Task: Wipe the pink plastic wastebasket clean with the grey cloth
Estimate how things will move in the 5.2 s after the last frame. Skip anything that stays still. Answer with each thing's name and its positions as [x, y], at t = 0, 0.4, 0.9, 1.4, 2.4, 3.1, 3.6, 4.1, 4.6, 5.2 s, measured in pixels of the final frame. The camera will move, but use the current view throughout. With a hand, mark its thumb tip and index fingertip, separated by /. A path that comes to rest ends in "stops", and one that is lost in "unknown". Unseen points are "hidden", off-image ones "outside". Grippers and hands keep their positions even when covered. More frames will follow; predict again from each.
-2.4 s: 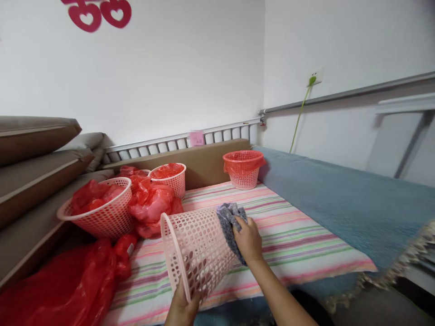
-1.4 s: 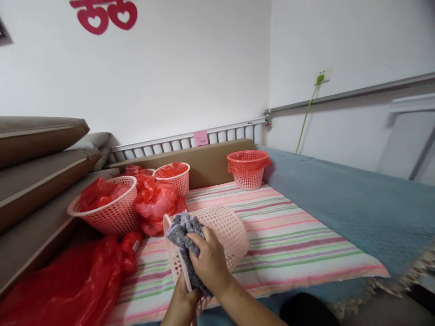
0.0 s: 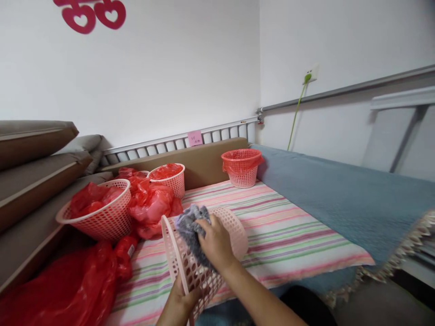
pink plastic wastebasket: [203, 255] [203, 254] [213, 241] [201, 258] [203, 256] [202, 260] [215, 245] [206, 257] [202, 260] [201, 258]
grey cloth: [192, 229] [229, 221] [190, 239] [212, 224] [186, 235] [227, 225] [177, 238] [236, 225] [209, 230] [218, 226]
left hand: [203, 284]/[194, 254] [203, 290]/[191, 253] [197, 273]/[185, 244] [199, 278]/[184, 250] [201, 296]/[197, 266] [193, 262]/[180, 237] [196, 275]/[183, 245] [196, 274]/[182, 245] [195, 267]/[185, 241] [197, 277]/[182, 249]
right hand: [204, 233]/[197, 222] [235, 220]/[232, 211] [203, 246]/[194, 233] [220, 226]/[214, 217] [198, 236]/[191, 226] [233, 225]/[229, 217] [187, 246]/[177, 234] [244, 225]/[241, 217] [217, 234]/[211, 224] [227, 231]/[220, 221]

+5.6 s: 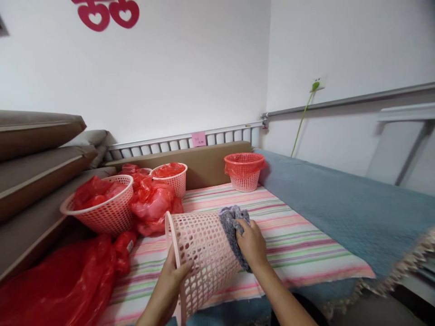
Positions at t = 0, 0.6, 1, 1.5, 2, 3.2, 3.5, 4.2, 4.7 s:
pink plastic wastebasket: [203, 257] [211, 242] [203, 256] [199, 257] [212, 242] [200, 254] [202, 252] [207, 251] [199, 257]
grey cloth: [232, 227] [176, 233] [230, 223] [230, 224] [179, 233] [191, 229] [234, 222] [189, 232] [205, 227]
left hand: [193, 260]/[183, 237] [201, 278]/[194, 251] [203, 283]/[188, 250] [196, 261]/[184, 238] [199, 271]/[190, 248] [203, 283]/[198, 255] [204, 289]/[196, 256] [206, 273]/[194, 248] [206, 280]/[197, 251]
right hand: [241, 230]/[236, 221] [183, 237]/[175, 227] [236, 225]/[230, 216] [236, 226]/[231, 218] [191, 244]/[181, 231] [205, 232]/[198, 222] [240, 222]/[238, 215] [204, 239]/[196, 226] [217, 231]/[209, 221]

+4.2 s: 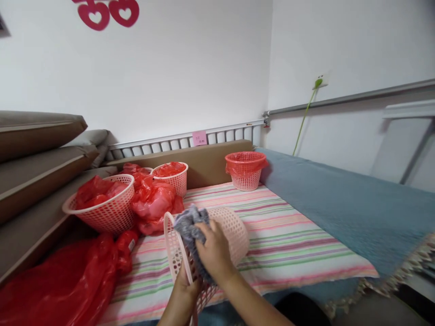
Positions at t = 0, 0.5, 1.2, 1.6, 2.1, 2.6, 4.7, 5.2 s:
pink plastic wastebasket: [208, 250] [200, 256] [202, 254] [213, 237] [200, 254] [202, 255] [209, 257] [209, 255]
grey cloth: [190, 231] [206, 226] [232, 224] [181, 229] [220, 217] [230, 221] [195, 237] [203, 225]
left hand: [207, 271]/[195, 246] [207, 278]/[198, 249] [199, 253]/[184, 233] [204, 263]/[186, 239] [203, 282]/[187, 249] [197, 263]/[181, 239] [202, 262]/[191, 238] [206, 274]/[192, 246]
right hand: [204, 237]/[197, 225] [218, 230]/[210, 219] [236, 225]/[233, 217] [184, 244]/[186, 228] [225, 223]/[222, 214] [233, 222]/[232, 214] [210, 241]/[203, 224] [215, 236]/[208, 218]

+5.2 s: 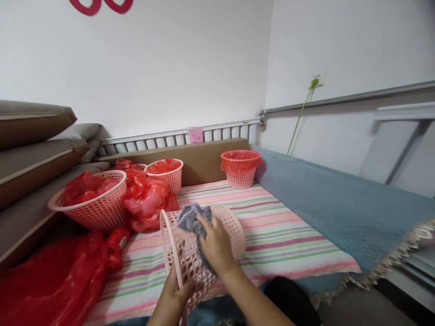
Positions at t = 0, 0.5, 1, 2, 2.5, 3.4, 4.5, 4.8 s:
pink plastic wastebasket: [198, 254] [198, 252] [206, 239] [193, 255] [206, 240] [189, 254] [197, 253] [190, 254]
grey cloth: [194, 224] [230, 218] [176, 234] [227, 222] [179, 235] [218, 225] [228, 220] [209, 225]
left hand: [194, 273]/[182, 245] [197, 280]/[183, 247] [193, 277]/[192, 258] [192, 262]/[178, 235] [192, 272]/[183, 242] [188, 266]/[177, 237] [187, 258]/[176, 231] [187, 263]/[173, 237]
right hand: [206, 234]/[200, 216] [233, 222]/[232, 210] [182, 249]/[174, 226] [230, 227]/[228, 214] [191, 250]/[181, 228] [220, 234]/[214, 218] [234, 228]/[230, 215] [214, 234]/[209, 218]

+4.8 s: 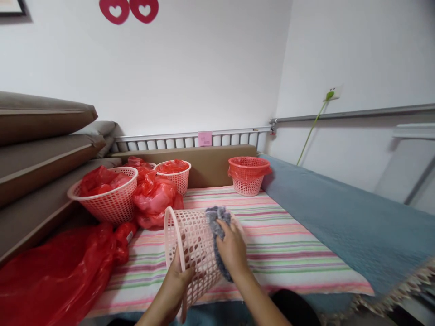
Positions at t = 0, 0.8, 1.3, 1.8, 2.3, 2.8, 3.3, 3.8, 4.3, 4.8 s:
pink plastic wastebasket: [199, 253] [205, 249] [200, 255] [210, 238] [203, 250] [202, 250] [198, 254] [205, 252] [212, 239] [204, 250]
grey cloth: [217, 227] [233, 221] [233, 225] [182, 228] [231, 221] [197, 227] [213, 221] [233, 221] [178, 228] [238, 220]
left hand: [197, 260]/[182, 235] [201, 274]/[186, 242] [198, 252]/[185, 229] [197, 267]/[187, 238] [200, 270]/[187, 239] [196, 256]/[185, 231] [199, 269]/[184, 242] [197, 249]/[186, 227] [198, 268]/[192, 245] [205, 280]/[194, 245]
right hand: [222, 236]/[218, 220] [239, 228]/[235, 215] [240, 233]/[235, 219] [192, 245]/[182, 224] [239, 231]/[233, 216] [211, 244]/[202, 224] [224, 234]/[217, 217] [241, 231]/[236, 216] [189, 248]/[180, 223] [243, 228]/[239, 215]

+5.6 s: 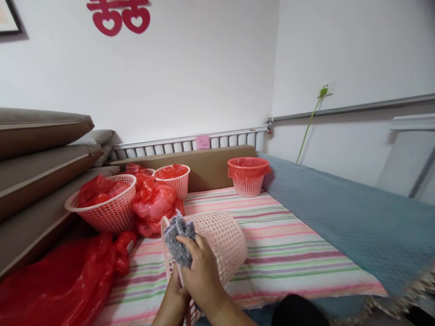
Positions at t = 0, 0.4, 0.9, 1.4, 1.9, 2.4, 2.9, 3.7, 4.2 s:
pink plastic wastebasket: [210, 249] [201, 263] [201, 261] [209, 248] [203, 259] [197, 258] stops
grey cloth: [179, 238] [225, 223] [233, 225] [184, 237] [236, 224] [202, 228] [213, 220] [210, 225] [206, 222]
right hand: [188, 262]/[177, 236] [233, 235]/[226, 219] [241, 237]/[235, 222] [194, 256]/[182, 234] [246, 234]/[240, 220] [212, 244]/[203, 225] [226, 230]/[217, 217] [220, 239]/[211, 222] [220, 236]/[211, 220]

